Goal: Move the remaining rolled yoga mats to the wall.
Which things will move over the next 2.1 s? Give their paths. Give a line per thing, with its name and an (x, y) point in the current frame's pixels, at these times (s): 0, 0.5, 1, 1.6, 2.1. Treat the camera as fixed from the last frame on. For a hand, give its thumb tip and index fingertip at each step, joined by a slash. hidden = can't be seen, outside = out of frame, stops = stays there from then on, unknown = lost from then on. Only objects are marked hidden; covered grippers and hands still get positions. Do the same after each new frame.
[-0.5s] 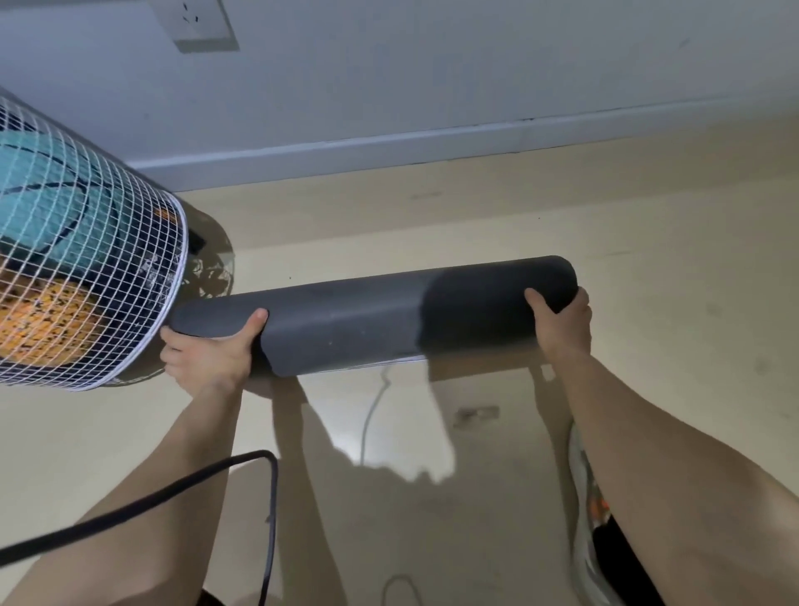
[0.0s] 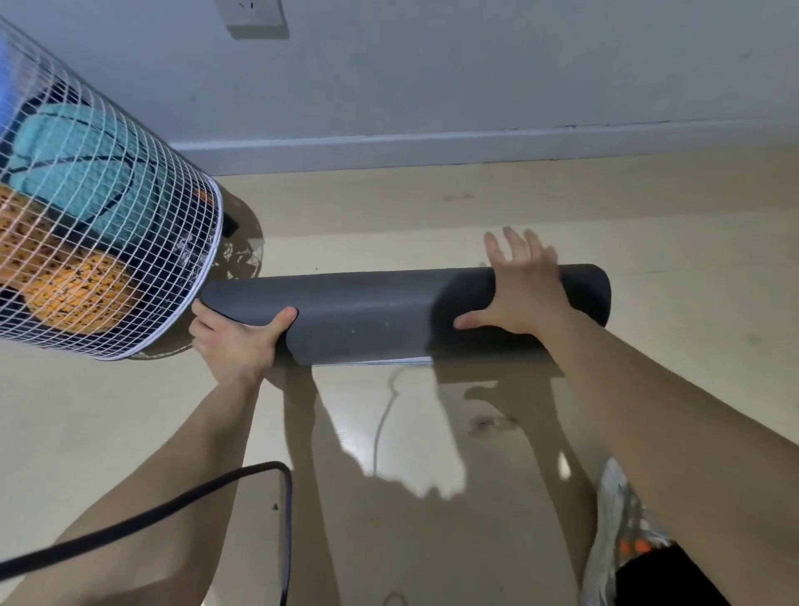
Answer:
rolled dark gray yoga mat: (406, 315) (403, 336) (472, 317) outside outside
left hand: (291, 308)/(193, 308) (372, 331)/(361, 363) (474, 304)/(426, 326) outside outside
right hand: (454, 322)/(494, 229) (405, 329)/(413, 295) (478, 319)/(496, 284) outside outside

